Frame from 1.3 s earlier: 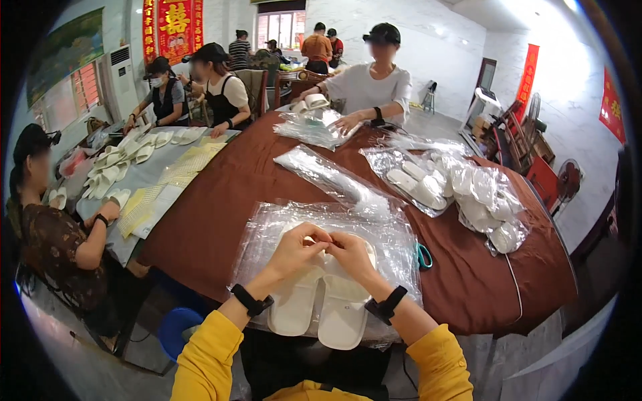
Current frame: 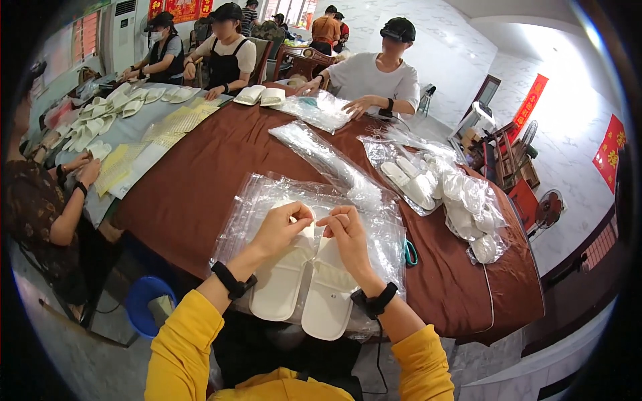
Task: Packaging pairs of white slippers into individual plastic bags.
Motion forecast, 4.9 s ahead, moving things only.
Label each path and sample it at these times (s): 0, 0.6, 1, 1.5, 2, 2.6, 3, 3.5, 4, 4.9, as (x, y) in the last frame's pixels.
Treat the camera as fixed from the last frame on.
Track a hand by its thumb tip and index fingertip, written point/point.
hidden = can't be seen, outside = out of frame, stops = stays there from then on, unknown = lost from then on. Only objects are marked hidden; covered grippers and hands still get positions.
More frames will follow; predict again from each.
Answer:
pair of white slippers: (304, 278) (304, 278) (304, 278) (304, 278) (304, 278) (303, 267) (237, 227) (176, 177) stops
clear plastic bag: (311, 241) (311, 241) (311, 241) (311, 241) (311, 241) (311, 241) (311, 241) (311, 241) (220, 144) (290, 200)
clear plastic slipper bag: (478, 233) (478, 233) (478, 233) (478, 233) (478, 233) (478, 233) (483, 238) (475, 229) (468, 212) (464, 274)
white slipper: (478, 242) (478, 242) (478, 242) (478, 242) (478, 242) (478, 242) (483, 242) (469, 230) (469, 222) (455, 287)
white slipper: hidden hidden hidden hidden hidden hidden hidden (482, 221) (465, 197) (470, 258)
left hand: (310, 221)/(310, 220) (312, 222)/(311, 221) (311, 223)/(311, 222) (310, 222)/(310, 222) (304, 224)/(305, 222) (285, 203)/(285, 203) (188, 148)/(187, 147) (283, 232)/(281, 185) (225, 160)/(225, 150) (275, 215)/(292, 194)
right hand: (331, 218)/(332, 216) (325, 220)/(322, 218) (323, 222)/(319, 220) (320, 222)/(320, 220) (313, 227)/(317, 226) (417, 226)/(415, 220) (468, 256)/(478, 246) (471, 244)/(470, 244) (479, 227)/(479, 229) (331, 301)/(325, 259)

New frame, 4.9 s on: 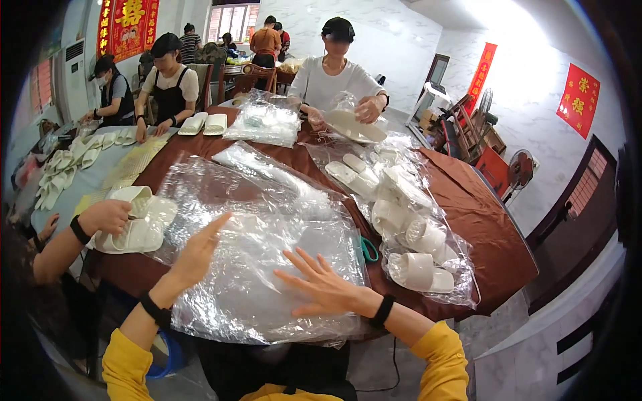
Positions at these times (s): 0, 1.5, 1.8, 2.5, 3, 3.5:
clear plastic bag: (236, 221) (273, 262) (273, 262) hidden hidden hidden
clear plastic slipper bag: (426, 259) (407, 226) (407, 193) (196, 243) (244, 257) (244, 257)
white slipper: (420, 274) (398, 227) (390, 220) (359, 230) (359, 230) (367, 243)
white slipper: (429, 241) (416, 218) (412, 214) (389, 217) stops
left hand: (218, 239)/(230, 216) (263, 299)/(270, 281) (269, 298)/(272, 276) (244, 278)/(237, 253) (237, 287)/(243, 282) (266, 310)/(260, 297)
right hand: (296, 311)/(279, 272) (410, 213)/(400, 208) (428, 129)/(409, 114) (296, 286)/(296, 300) (322, 263)/(315, 269) (376, 238)/(374, 220)

